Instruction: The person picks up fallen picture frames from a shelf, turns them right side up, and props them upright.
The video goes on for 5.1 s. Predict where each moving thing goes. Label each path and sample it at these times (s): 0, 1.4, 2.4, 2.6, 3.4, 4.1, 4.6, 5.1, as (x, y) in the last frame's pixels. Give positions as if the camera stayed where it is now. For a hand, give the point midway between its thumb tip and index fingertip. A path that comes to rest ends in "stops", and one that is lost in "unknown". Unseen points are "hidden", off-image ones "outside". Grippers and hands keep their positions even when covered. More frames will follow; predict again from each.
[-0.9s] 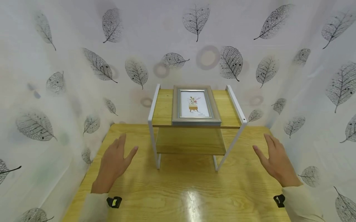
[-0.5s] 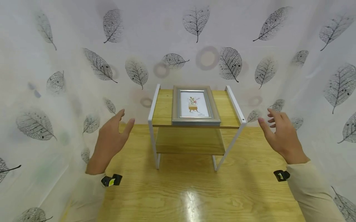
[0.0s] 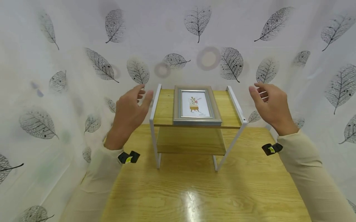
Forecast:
silver picture frame with flower print: (196, 104) (196, 104) (197, 99) (198, 97) (199, 88) (201, 84) stops
left hand: (148, 88) (174, 108) (173, 105) (174, 103) (180, 98) (180, 92) stops
right hand: (253, 86) (213, 105) (215, 100) (216, 98) (219, 91) (223, 88) stops

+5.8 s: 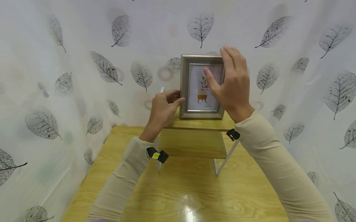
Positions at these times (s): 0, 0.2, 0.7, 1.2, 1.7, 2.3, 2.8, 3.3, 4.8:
left hand: (183, 96) (184, 96) (184, 96) (184, 97) (185, 97) (187, 100) (190, 102) (191, 103) (193, 108)
right hand: (213, 58) (197, 54) (184, 59) (182, 61) (182, 61) (183, 62) (184, 63) (186, 64) (196, 68)

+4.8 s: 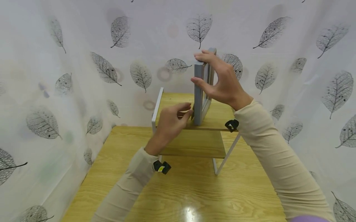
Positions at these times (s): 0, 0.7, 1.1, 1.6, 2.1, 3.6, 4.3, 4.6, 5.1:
left hand: (192, 108) (196, 111) (189, 111) (183, 109) (180, 108) (192, 105) stops
right hand: (195, 68) (196, 69) (194, 70) (191, 70) (185, 71) (180, 69) (186, 65) (194, 61) (197, 57)

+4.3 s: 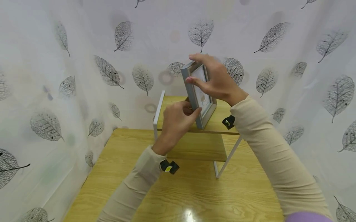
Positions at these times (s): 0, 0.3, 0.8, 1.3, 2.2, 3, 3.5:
left hand: (198, 108) (197, 108) (196, 108) (192, 106) (187, 102) (185, 100) (184, 100)
right hand: (189, 69) (196, 64) (198, 61) (201, 62) (209, 63) (213, 65) (213, 65)

